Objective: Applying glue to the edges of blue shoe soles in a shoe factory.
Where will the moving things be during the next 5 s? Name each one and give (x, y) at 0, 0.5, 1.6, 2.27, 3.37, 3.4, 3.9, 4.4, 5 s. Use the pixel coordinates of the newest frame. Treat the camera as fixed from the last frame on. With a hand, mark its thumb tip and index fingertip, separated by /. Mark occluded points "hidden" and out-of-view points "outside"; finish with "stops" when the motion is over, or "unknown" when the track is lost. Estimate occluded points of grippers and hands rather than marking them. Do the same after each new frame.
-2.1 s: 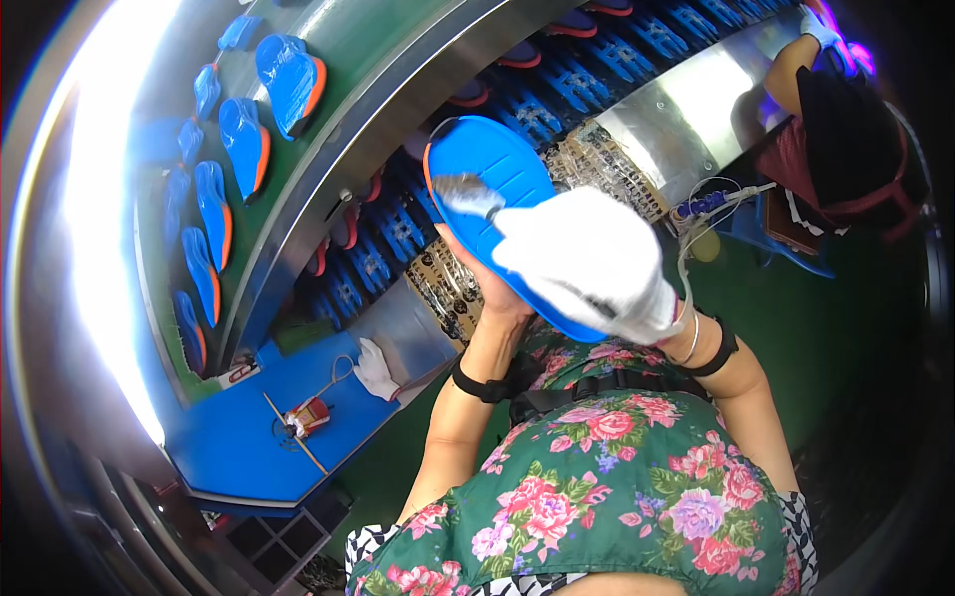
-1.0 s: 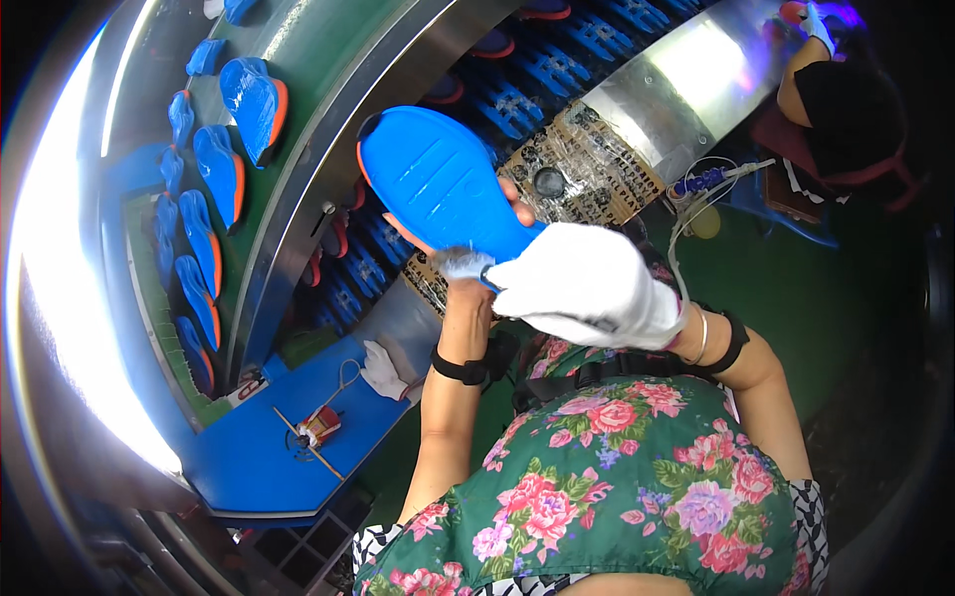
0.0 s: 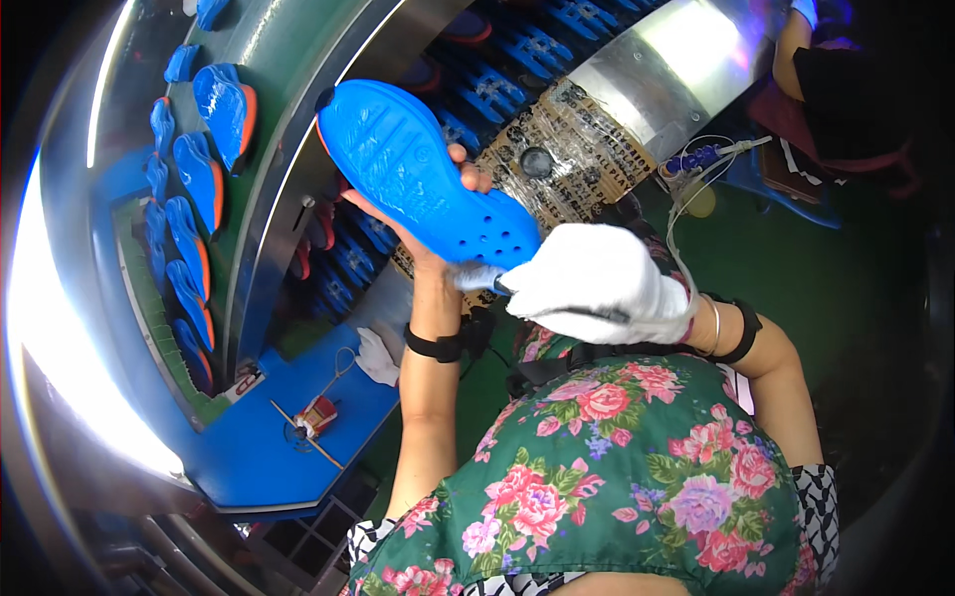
blue shoe sole with orange trim: (422, 179) (456, 181) (535, 200) (523, 173) (512, 147) (512, 144) (481, 133) (470, 115) (461, 113)
glue brush with feed tube: (503, 282) (527, 323) (590, 193) (584, 187) (539, 130) (532, 147) (550, 157) (547, 180) (558, 180)
left hand: (340, 202)/(433, 132) (348, 168)/(482, 123) (532, 206)/(528, 181) (464, 209)/(545, 155) (494, 175)/(557, 140) (496, 167)/(562, 136) (466, 164)/(524, 112) (433, 151)/(524, 90) (402, 138)/(506, 83)
right hand: (540, 312)/(523, 306) (572, 343)/(556, 337) (610, 209)/(604, 191) (610, 211)/(604, 192) (584, 201)/(554, 170) (580, 205)/(551, 175) (585, 184)/(580, 170) (574, 227)/(561, 215) (588, 215)/(576, 195)

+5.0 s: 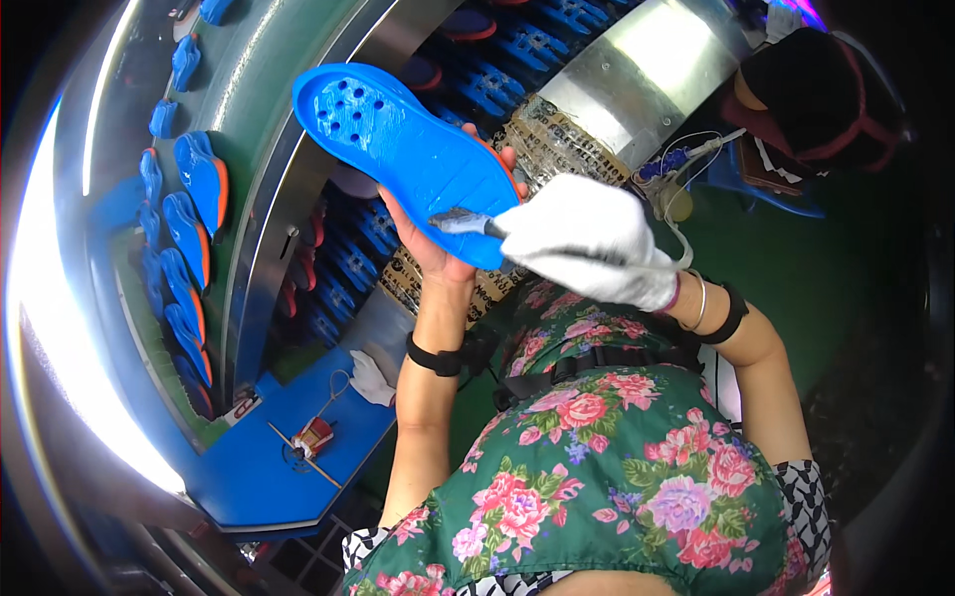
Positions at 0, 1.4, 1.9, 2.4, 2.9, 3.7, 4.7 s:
blue shoe sole with orange trim: (413, 161) (495, 142) (480, 133) (473, 142) (449, 158) (246, 140) (214, 137)
glue brush with feed tube: (497, 228) (522, 294) (509, 244) (522, 202) (504, 255) (544, 197) (584, 183)
left hand: (362, 189)/(454, 127) (419, 155)/(519, 137) (414, 143)/(512, 120) (415, 156)/(491, 139) (397, 180)/(483, 147) (222, 178)/(263, 106) (274, 60)/(287, 52)
right hand: (529, 258)/(512, 243) (566, 325)/(545, 320) (547, 282)/(527, 275) (548, 216)/(542, 206) (539, 270)/(518, 269) (562, 206)/(552, 187) (599, 188)/(589, 174)

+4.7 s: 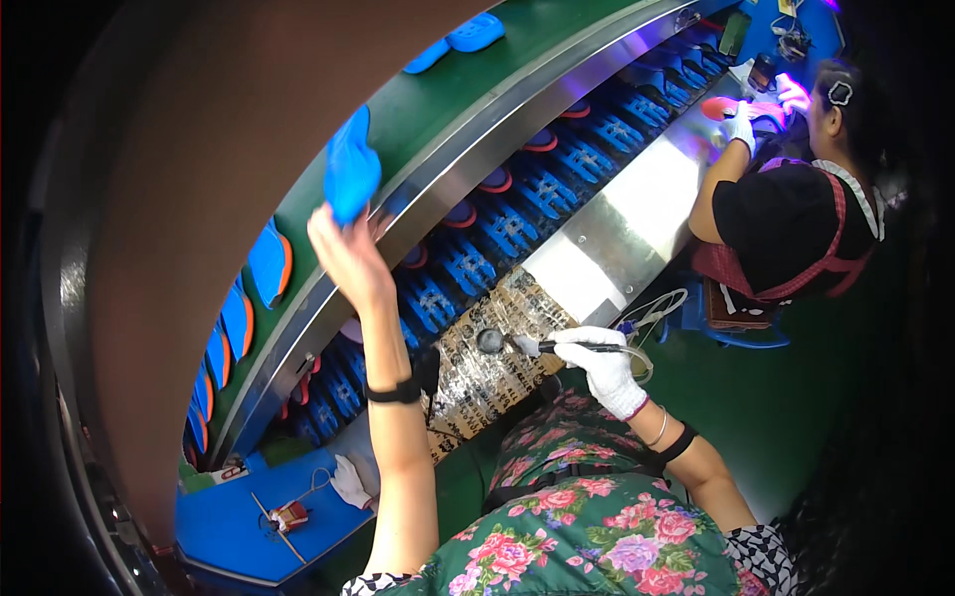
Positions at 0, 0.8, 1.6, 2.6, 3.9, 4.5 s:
blue shoe sole with orange trim: (351, 167) (456, 325) (482, 350) (468, 341) (434, 327) (437, 319)
glue brush with feed tube: (552, 347) (496, 341) (473, 320) (485, 343) (503, 380) (506, 416)
left hand: (330, 213)/(339, 204) (458, 364)/(464, 315) (429, 356)/(476, 313) (411, 350)/(452, 305) (377, 340)/(450, 294) (370, 323)/(451, 287)
right hand: (563, 352)/(557, 340) (523, 359)/(516, 340) (497, 370)/(474, 344) (510, 376)/(501, 363) (521, 398)/(519, 388) (522, 431)/(517, 415)

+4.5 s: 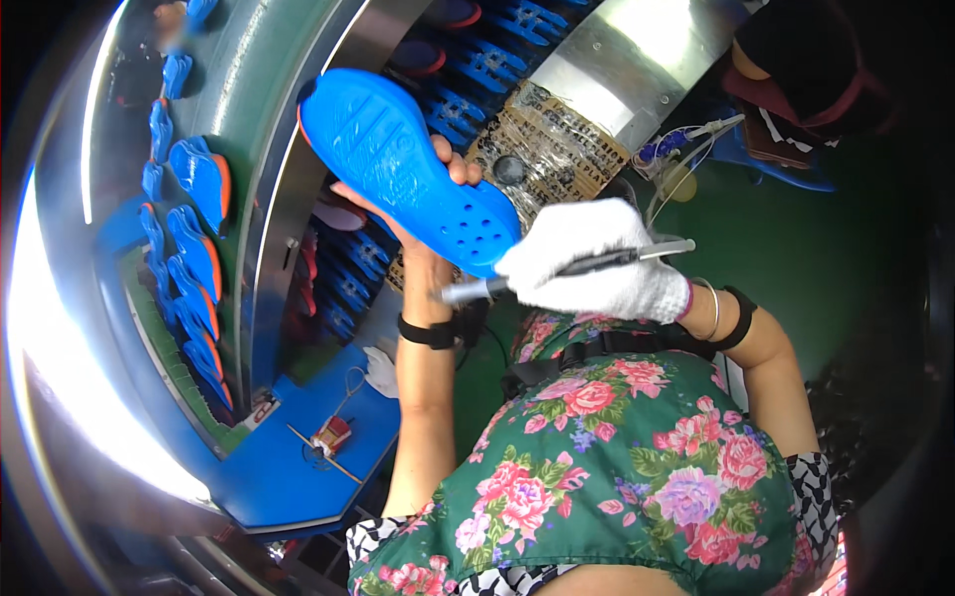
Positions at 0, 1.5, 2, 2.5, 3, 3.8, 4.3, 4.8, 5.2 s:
blue shoe sole with orange trim: (406, 171) (506, 186) (502, 155) (501, 167) (464, 149) (418, 125) (425, 131) (466, 116) (501, 117)
glue brush with feed tube: (507, 283) (545, 192) (555, 165) (486, 114) (480, 183) (504, 167) (502, 257) (515, 226) (529, 264)
left hand: (327, 201)/(414, 127) (471, 177)/(499, 158) (452, 194)/(536, 144) (471, 197)/(518, 155) (443, 179)/(514, 128) (372, 163)/(453, 80) (371, 166)/(476, 96) (391, 152)/(495, 96) (419, 141)/(527, 113)
right hand: (534, 301)/(523, 280) (567, 205)/(559, 193) (580, 182)/(572, 163) (530, 188)/(493, 157) (535, 218)/(515, 192) (538, 208)/(527, 188) (540, 278)/(525, 269) (549, 241)/(544, 234) (568, 284)/(554, 274)

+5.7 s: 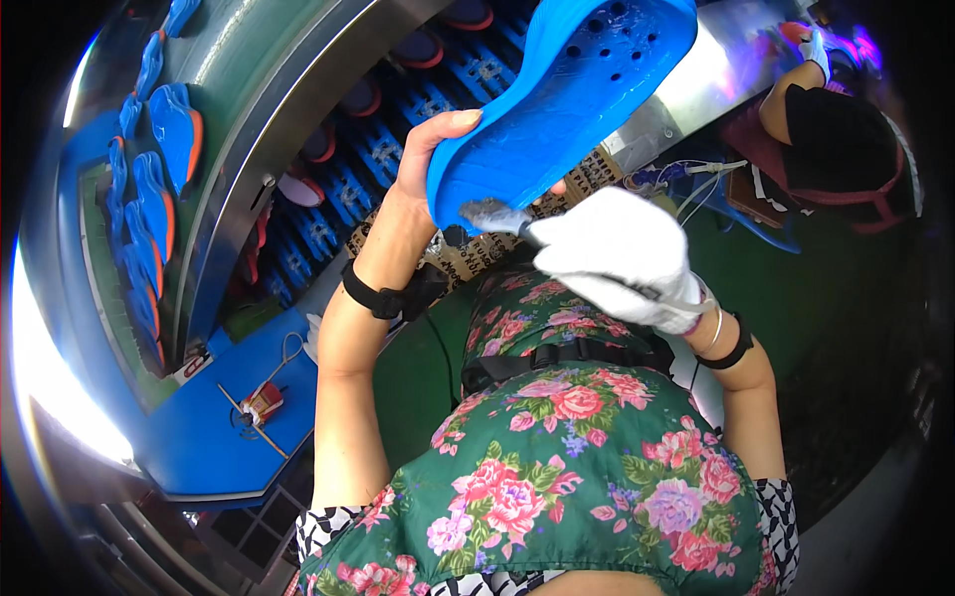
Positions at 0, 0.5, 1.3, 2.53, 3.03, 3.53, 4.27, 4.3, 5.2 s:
blue shoe sole with orange trim: (549, 107) (499, 83) (306, 134) (178, 112) stops
blue shoe sole with orange trim: hidden hidden hidden outside outside (281, 82) (453, 157) (456, 153) (450, 175)
glue brush with feed tube: (533, 232) (521, 228) (583, 119) (543, 172) (551, 179) (566, 170) (467, 143) (466, 136) (455, 142)
left hand: (458, 104)/(555, 119) (424, 98)/(530, 90) (240, 269)/(352, 91) outside (275, 71)/(263, 73) (313, 161)/(289, 167) (392, 200)/(454, 132) (373, 196)/(456, 131) (367, 186)/(438, 124)
right hand: (563, 277)/(547, 264) (542, 253)/(538, 234) (615, 139)/(610, 116) (554, 182)/(549, 164) (567, 183)/(560, 167) (591, 177)/(582, 155) (518, 171)/(509, 148) (517, 169)/(508, 145) (506, 208)/(484, 170)

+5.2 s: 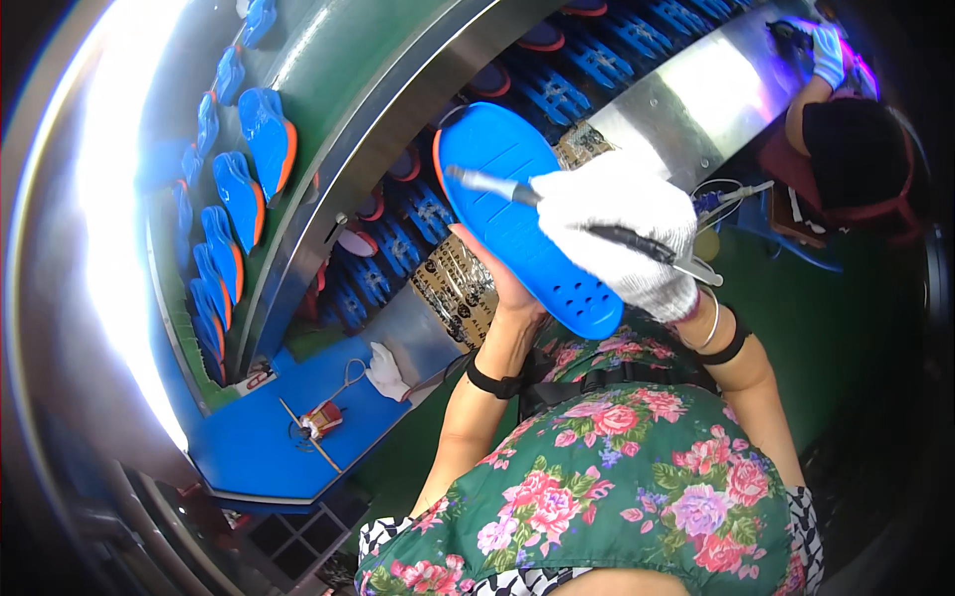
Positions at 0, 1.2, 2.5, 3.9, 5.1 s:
blue shoe sole with orange trim: (519, 221) (496, 199) (547, 196) (549, 193) (516, 159)
glue brush with feed tube: (528, 195) (545, 273) (554, 303) (594, 192) (552, 207)
left hand: (446, 228)/(506, 172) (418, 219)/(538, 199) (454, 158)/(568, 173) (498, 207)/(575, 163) (489, 187)/(570, 147)
right hand: (571, 251)/(553, 219) (573, 314)/(557, 304) (583, 340)/(561, 331) (626, 228)/(618, 210) (588, 242)/(580, 227)

